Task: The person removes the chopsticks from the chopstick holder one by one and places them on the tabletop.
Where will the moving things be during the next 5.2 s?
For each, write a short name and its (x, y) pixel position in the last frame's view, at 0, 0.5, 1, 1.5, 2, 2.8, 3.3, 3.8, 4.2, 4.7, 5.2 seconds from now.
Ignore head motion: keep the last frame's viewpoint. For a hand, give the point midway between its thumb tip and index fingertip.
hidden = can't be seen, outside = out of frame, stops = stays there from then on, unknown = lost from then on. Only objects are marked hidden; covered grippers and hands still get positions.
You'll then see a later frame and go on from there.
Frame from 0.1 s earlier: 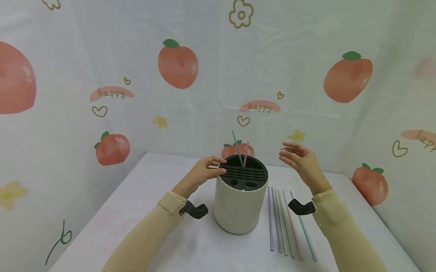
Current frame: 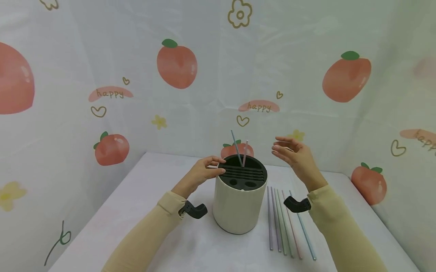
pink chopstick: (245, 155) (245, 155) (245, 154) (282, 121) (303, 160) (298, 217) (298, 223) stops
right hand: (275, 145) (245, 156) (243, 157) (289, 108) (314, 134) (294, 195) (292, 202) (291, 205) (291, 205) (291, 206) (292, 175)

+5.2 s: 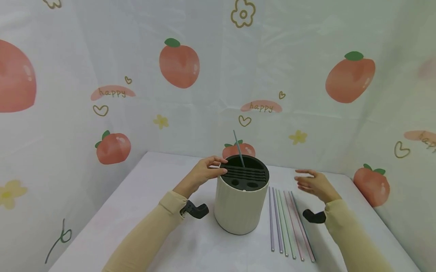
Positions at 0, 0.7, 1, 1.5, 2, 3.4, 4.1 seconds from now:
blue chopstick: (239, 149) (239, 149) (239, 149) (238, 149) (254, 138) (310, 221) (308, 225)
right hand: (294, 175) (254, 126) (240, 134) (234, 142) (257, 114) (302, 200) (299, 203)

